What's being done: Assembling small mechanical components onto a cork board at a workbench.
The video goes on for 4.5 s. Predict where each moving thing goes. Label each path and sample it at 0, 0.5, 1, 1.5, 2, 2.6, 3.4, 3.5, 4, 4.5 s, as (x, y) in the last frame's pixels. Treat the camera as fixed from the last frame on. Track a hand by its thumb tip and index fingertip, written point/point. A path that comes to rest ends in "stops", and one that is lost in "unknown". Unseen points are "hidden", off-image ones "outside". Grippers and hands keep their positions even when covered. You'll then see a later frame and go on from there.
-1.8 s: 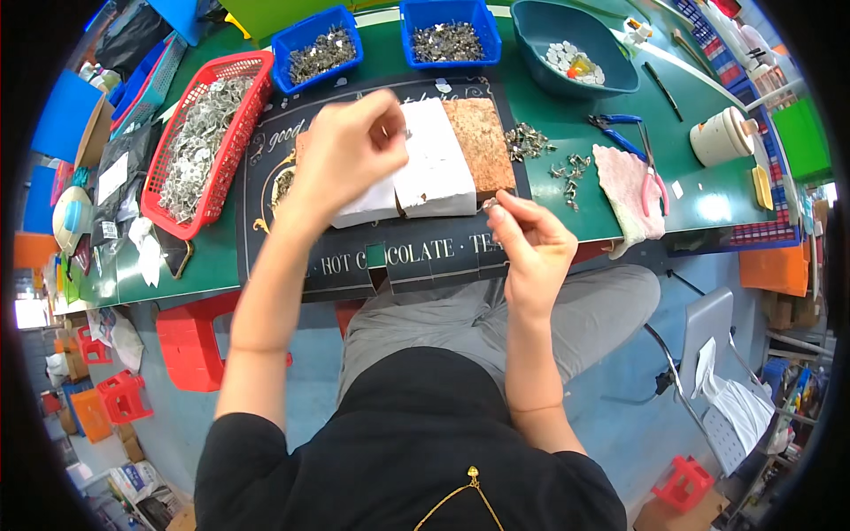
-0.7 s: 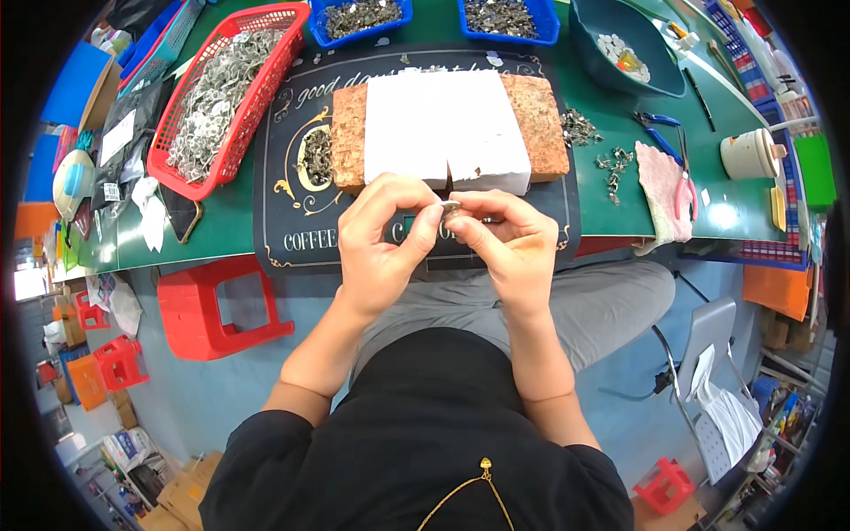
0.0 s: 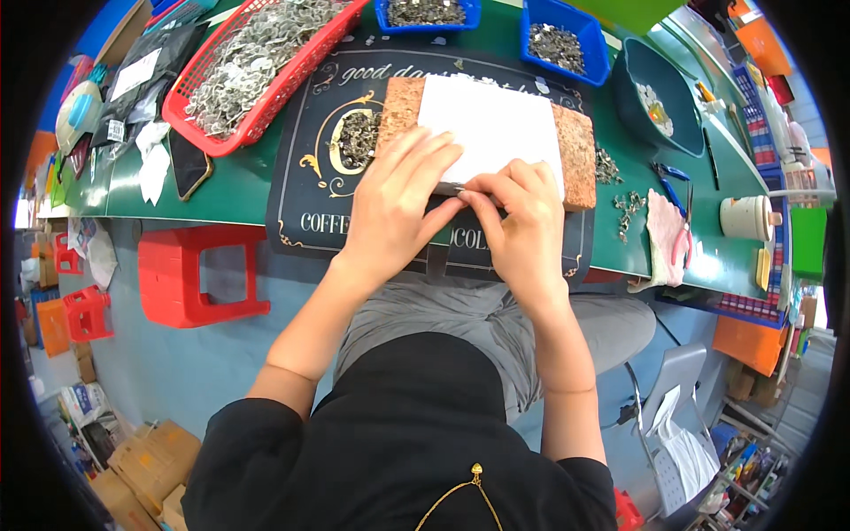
small flat grey metal plate: (457, 187) (459, 176) (453, 175) (448, 203) (466, 188) (475, 188) (475, 194) (478, 195) (465, 184) (446, 219)
left hand: (450, 197)/(455, 153) (461, 184)/(458, 145) (455, 182)/(453, 148) (343, 117)/(346, 110) (451, 194)/(453, 167) (460, 196)/(459, 178) (464, 198)/(468, 163) (464, 196)/(469, 165) (448, 190)/(452, 161) (323, 152)/(321, 142)
right hand: (475, 194)/(475, 186) (474, 178)/(480, 173) (469, 177)/(477, 170) (466, 210)/(469, 199) (483, 204)/(487, 191) (476, 203)/(484, 193) (491, 205)/(494, 201) (493, 204)/(495, 198) (486, 191)/(490, 186) (461, 236)/(459, 220)

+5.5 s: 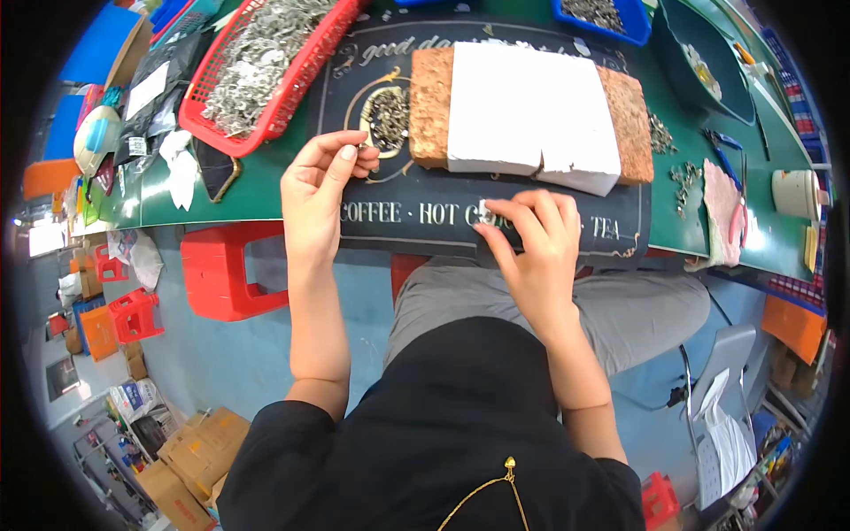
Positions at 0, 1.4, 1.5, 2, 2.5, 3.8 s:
small flat grey metal plate: (482, 207) (513, 230) (511, 230) (503, 225) (506, 226) (522, 231)
small metal spring clip: (364, 143) (499, 227) (498, 228) (497, 225) (500, 224) (521, 233)
left hand: (352, 145)/(362, 133) (499, 239)/(487, 227) (499, 241)/(484, 230) (495, 234)/(478, 230) (489, 234)/(479, 228) (511, 234)/(505, 223)
right hand: (488, 228)/(498, 208) (506, 250)/(519, 238) (503, 251)/(517, 239) (501, 250)/(514, 240) (504, 245)/(514, 239) (524, 243)/(530, 227)

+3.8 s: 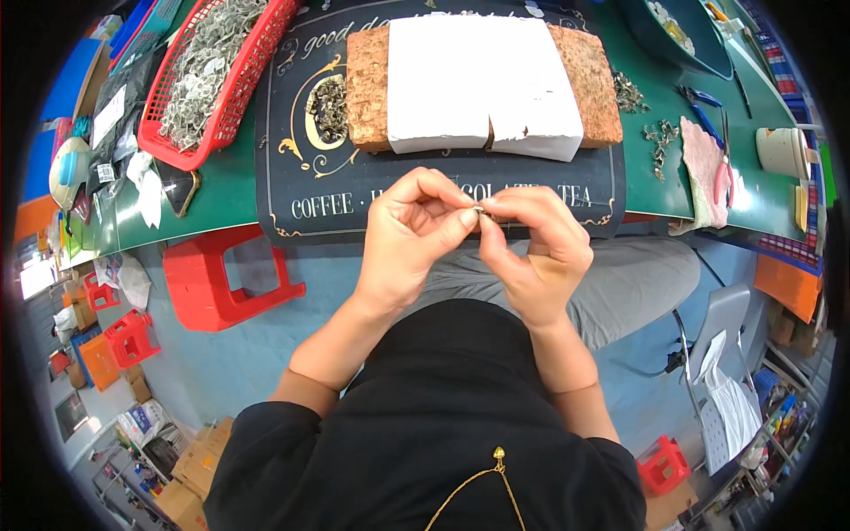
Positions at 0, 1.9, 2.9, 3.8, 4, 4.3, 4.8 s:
small flat grey metal plate: (478, 208) (460, 138) (491, 209) hidden hidden hidden hidden
small metal spring clip: (478, 210) (460, 139) (491, 211) hidden hidden hidden hidden
left hand: (466, 213)/(458, 201) (453, 147)/(438, 106) (468, 219)/(457, 201) (231, 63)/(207, 41) (219, 58)/(198, 43) (182, 50)/(176, 43) (426, 70)/(435, 19)
right hand: (484, 220)/(485, 203) (477, 143)/(481, 135) (490, 221)/(503, 205) (668, 168)/(681, 153) (707, 98)/(712, 84) (660, 32)/(650, 8) (657, 55)/(676, 46)

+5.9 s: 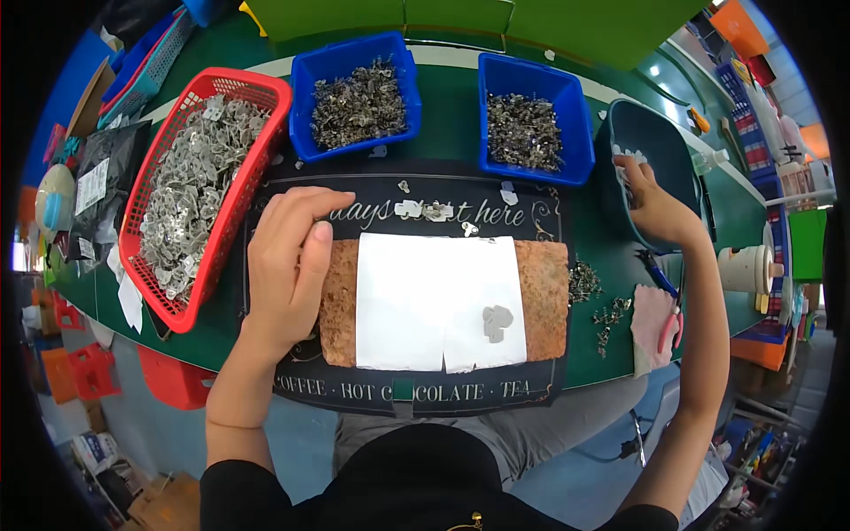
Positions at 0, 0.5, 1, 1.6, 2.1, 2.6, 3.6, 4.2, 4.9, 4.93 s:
handful of flat grey metal plates: (630, 166) (625, 163) (675, 188) (413, 296) (422, 284) (444, 292) stops
small flat grey metal plate: hidden hidden hidden hidden hidden hidden hidden (387, 257) (407, 267) (407, 267)
left hand: (323, 221)/(339, 201) (466, 229)/(474, 224) (376, 172)/(394, 161) (380, 197)/(388, 181) (385, 209)/(410, 176) (379, 214)/(406, 180) (396, 279)/(410, 248) (389, 263)/(379, 255) (403, 269)/(403, 266) (402, 269)/(403, 266)
right hand: (615, 211)/(613, 164) (615, 199)/(600, 172) (657, 198)/(668, 183) (443, 330)/(421, 312) (426, 333)/(423, 299) (449, 362)/(421, 335) (591, 308)/(600, 304) (589, 302)/(587, 294) (600, 314)/(606, 309) (601, 318)/(607, 312)

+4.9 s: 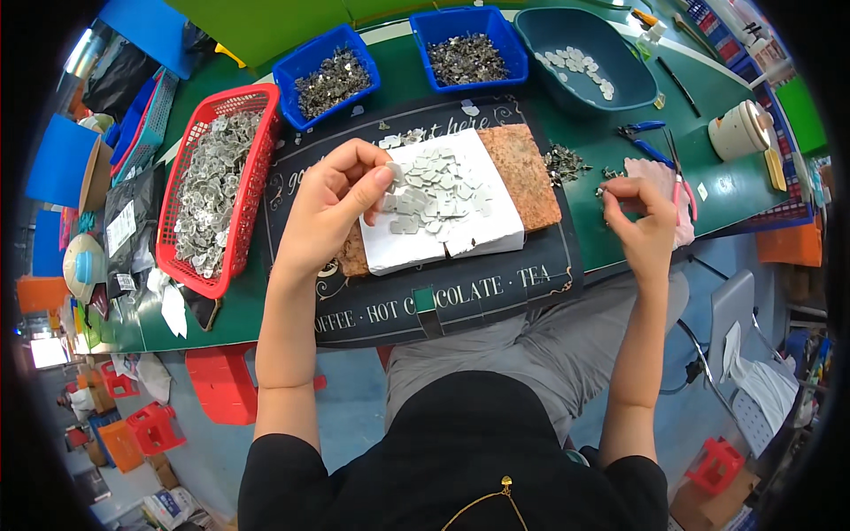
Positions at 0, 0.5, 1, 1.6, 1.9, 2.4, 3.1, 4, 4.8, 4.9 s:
small flat grey metal plate: (394, 171) (466, 253) (475, 267) (487, 280) (490, 290) (483, 305) (485, 284) (478, 227) (503, 264) (505, 268)
small metal spring clip: (600, 191) (480, 255) (488, 256) (488, 283) (487, 294) (484, 311) (486, 287) hidden hidden hidden
left hand: (389, 171)/(393, 174) (453, 242)/(455, 234) (461, 247)/(465, 251) (477, 283)/(474, 272) (480, 292)/(476, 288) (475, 308)/(467, 298) (478, 294)/(475, 277) (473, 234)/(476, 195) (328, 246)/(321, 237) (329, 243)/(323, 238)
right hand: (602, 200)/(604, 192) (486, 269)/(489, 240) (495, 272)/(500, 247) (497, 287)/(494, 268) (489, 300)/(492, 285) (484, 325)/(490, 299) (494, 293)/(500, 284) (497, 227)/(498, 223) (518, 271)/(512, 261) (516, 277)/(510, 265)

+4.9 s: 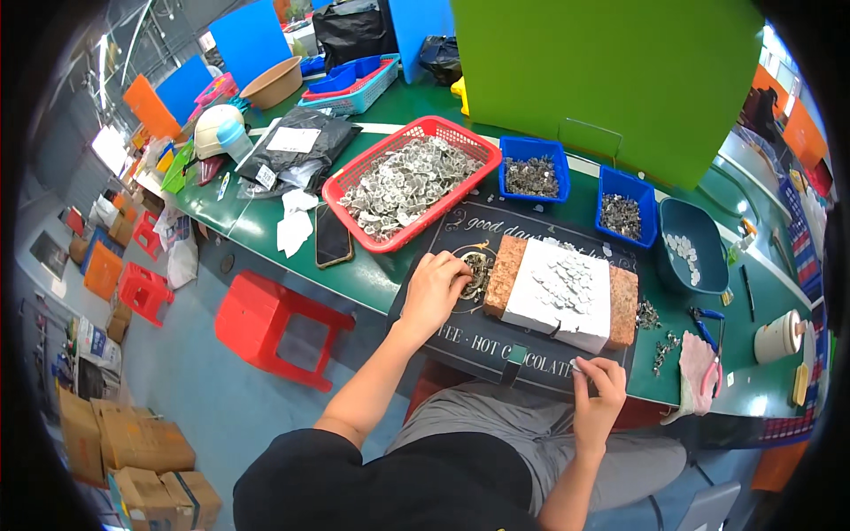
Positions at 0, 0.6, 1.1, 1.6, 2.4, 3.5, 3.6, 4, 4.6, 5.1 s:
small flat grey metal plate: (575, 364) (560, 359) (572, 354) (543, 330) (508, 352) (517, 341) stops
small metal spring clip: hidden hidden (514, 300) (505, 296) (433, 268) (519, 345) (517, 345) (523, 344) (522, 346) hidden
left hand: (467, 280)/(466, 274) (457, 268)/(455, 262) (504, 295)/(502, 287) (496, 297)/(494, 287) (424, 268)/(421, 265) (508, 347)/(510, 343) stops
right hand: (578, 375)/(581, 362) (564, 370)/(568, 356) (574, 363)/(579, 351) (547, 341)/(552, 332) (510, 366)/(518, 353) (524, 351)/(523, 342) (524, 351)/(523, 342) (528, 350)/(525, 342) (525, 353)/(522, 344) (521, 351)/(523, 343)

